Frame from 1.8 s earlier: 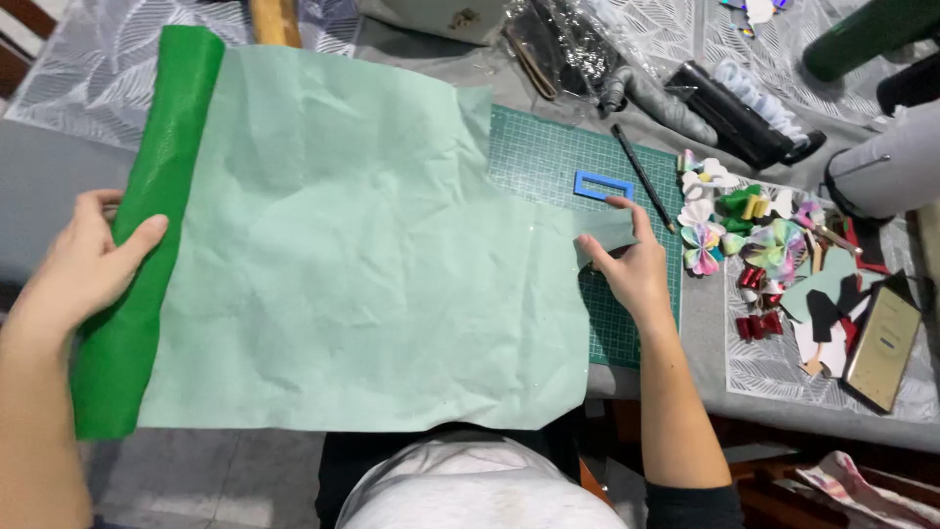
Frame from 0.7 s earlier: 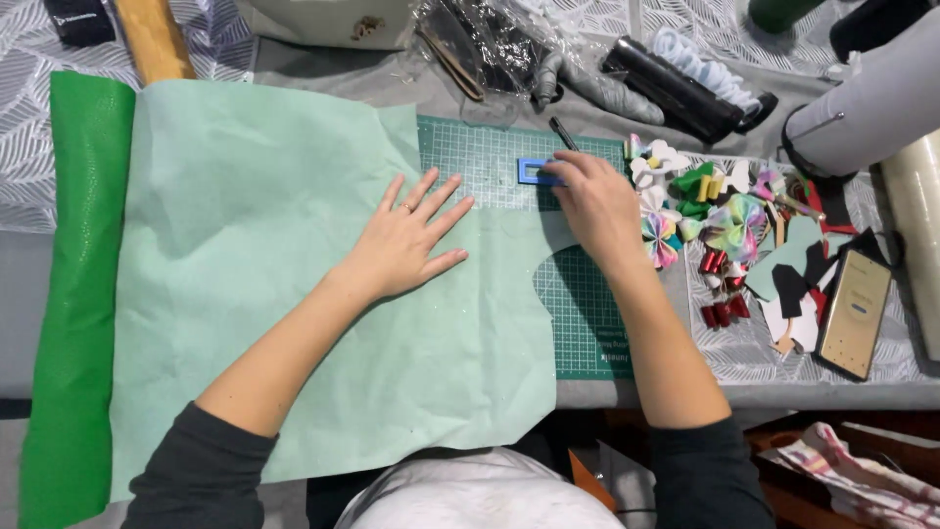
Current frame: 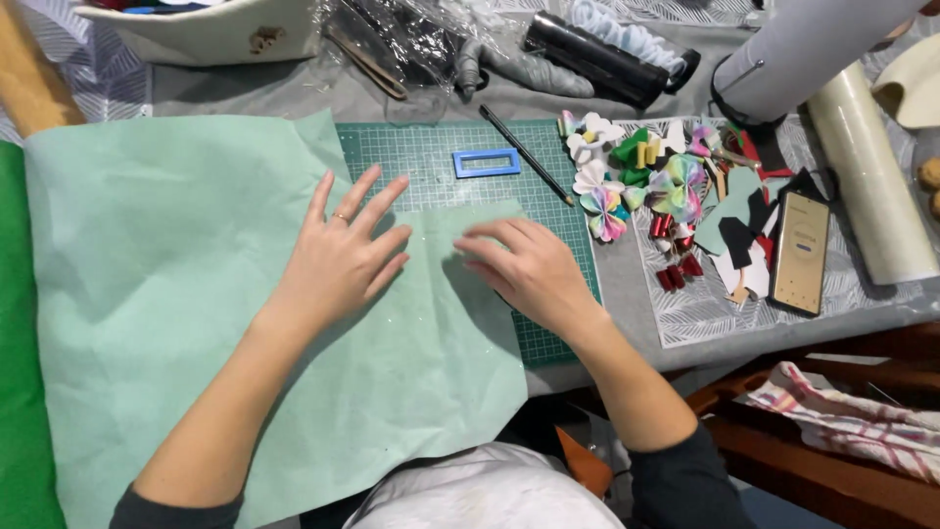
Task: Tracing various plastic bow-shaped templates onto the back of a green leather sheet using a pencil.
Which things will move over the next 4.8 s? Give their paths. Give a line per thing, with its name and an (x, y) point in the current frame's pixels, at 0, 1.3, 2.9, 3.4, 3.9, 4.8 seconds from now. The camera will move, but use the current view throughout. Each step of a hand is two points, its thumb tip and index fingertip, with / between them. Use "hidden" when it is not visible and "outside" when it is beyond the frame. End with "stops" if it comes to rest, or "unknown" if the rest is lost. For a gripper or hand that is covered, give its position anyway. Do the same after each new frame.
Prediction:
green leather sheet: (250, 316) (238, 327) (225, 313) (223, 322) (232, 330) (251, 332)
yellow bow template: hidden outside outside hidden hidden (433, 281)
left hand: (402, 261)/(401, 233) (285, 221)/(290, 205) (285, 219)/(283, 207) (289, 222)/(287, 209) (292, 228)/(300, 215) (326, 223)/(318, 178)
right hand: (470, 270)/(460, 244) (419, 317)/(365, 254) unknown

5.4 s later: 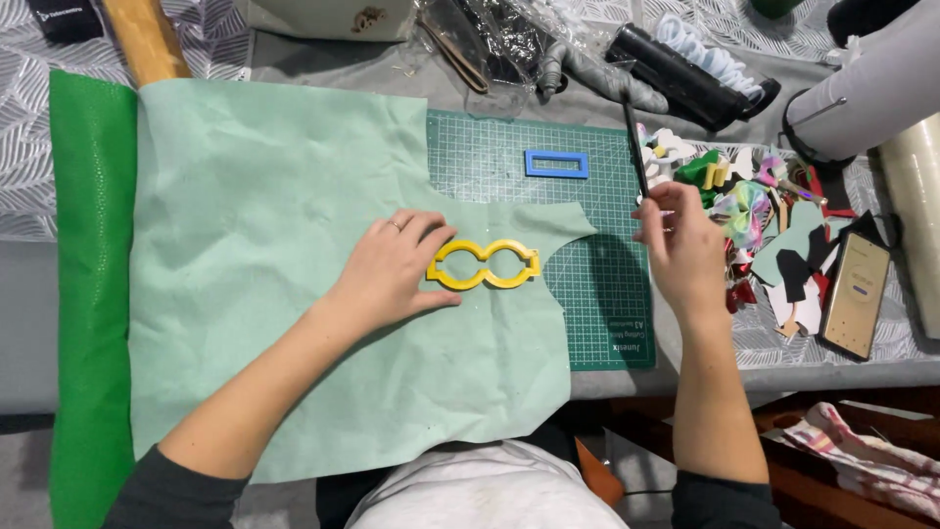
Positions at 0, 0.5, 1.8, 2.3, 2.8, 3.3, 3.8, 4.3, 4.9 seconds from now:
yellow bow template: (483, 264) (513, 252) (457, 216) (465, 218) stops
black pencil: (637, 159) (588, 294) (521, 253) (532, 251) stops
left hand: (455, 299)/(448, 231) (492, 281)/(487, 229) (444, 240)/(427, 179) (447, 242)/(433, 190) stops
right hand: (641, 206)/(651, 202) (559, 263)/(558, 230) (505, 234)/(510, 203) (512, 237)/(515, 206) (511, 239)/(513, 208) (511, 242)/(513, 211) stops

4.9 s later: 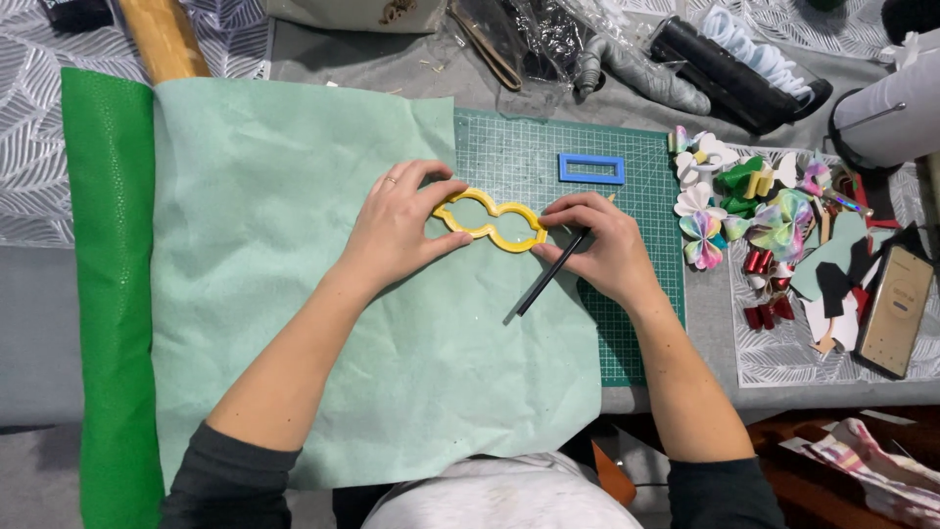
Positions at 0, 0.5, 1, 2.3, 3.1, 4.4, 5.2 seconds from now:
black pencil: (562, 257) (567, 258) (569, 254) (565, 257) (564, 253) (536, 203) (522, 204)
right hand: (537, 249)/(545, 222) (541, 255)/(547, 224) (542, 250)/(550, 221) (539, 254)/(546, 225) (537, 253)/(544, 224) (473, 203)/(493, 197) (458, 204)/(479, 202)

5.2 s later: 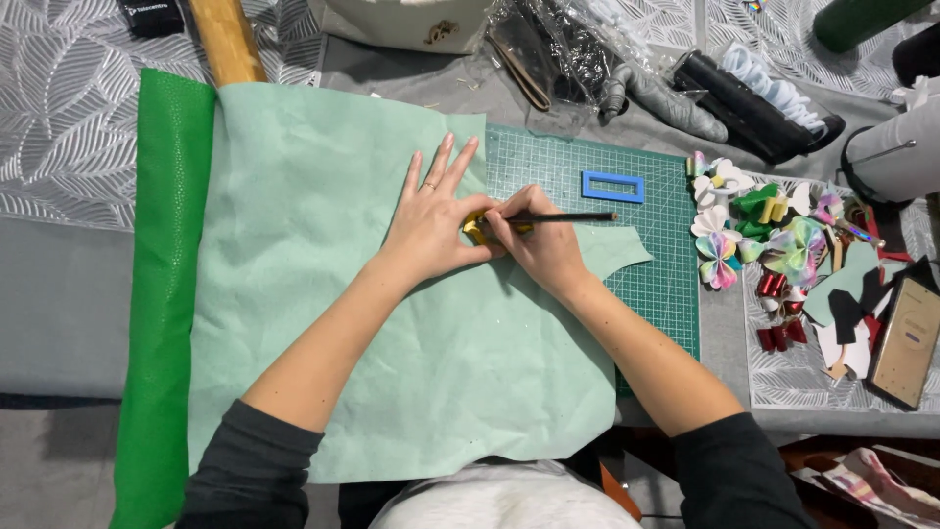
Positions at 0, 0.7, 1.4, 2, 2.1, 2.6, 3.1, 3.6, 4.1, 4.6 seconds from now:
black pencil: (551, 217) (559, 207) (581, 172) (586, 174) (585, 172) (567, 196) (561, 205) (581, 235) (591, 248) (609, 217)
right hand: (490, 216)/(510, 214) (501, 217)/(520, 215) (523, 211)/(543, 206) (531, 208)/(550, 204) (531, 209)/(550, 205) (507, 212)/(523, 205) (505, 211)/(523, 208) (521, 224)/(542, 223) (528, 232)/(550, 234) (544, 222)/(563, 223)

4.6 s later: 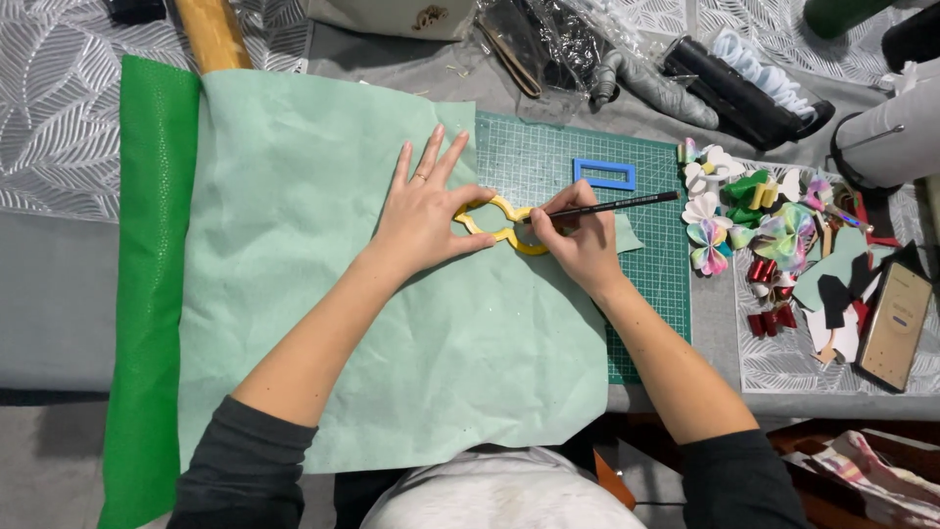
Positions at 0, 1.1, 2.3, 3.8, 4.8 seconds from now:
yellow bow template: (507, 225) (509, 224) (506, 224) (506, 224) (496, 400)
black pencil: (599, 207) (621, 232) (598, 227) (663, 203) hidden
left hand: (491, 245)/(487, 202) (492, 244)/(487, 202) (489, 244)/(486, 200) (486, 247)/(483, 197) (472, 432)/(449, 373)
right hand: (534, 213)/(553, 214) (564, 228)/(585, 229) (537, 225)/(553, 224) (593, 224)/(611, 215) outside

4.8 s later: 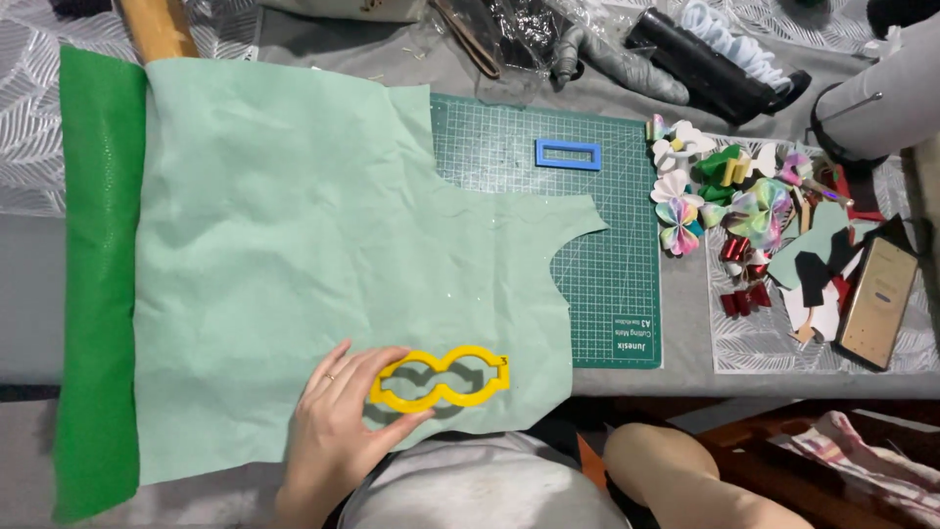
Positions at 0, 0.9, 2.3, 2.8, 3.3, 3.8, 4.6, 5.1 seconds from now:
yellow bow template: (439, 379) (458, 195) (499, 130) stops
black pencil: hidden (601, 178) (625, 237) (629, 239) (636, 240) (618, 267) (606, 248) (608, 238)
blue rectangular template: (568, 154) (569, 153) (570, 122) stops
blue bow template: hidden hidden hidden hidden outside (499, 226) (501, 237) (500, 235)
left hand: (426, 413)/(401, 355) (450, 226)/(430, 167) unknown
right hand: outside (576, 174)/(570, 137) (600, 204)/(606, 179) (603, 206)/(610, 181) (611, 199)/(616, 179) (578, 251)/(582, 209) (567, 251)/(565, 217) (569, 242)/(566, 213)

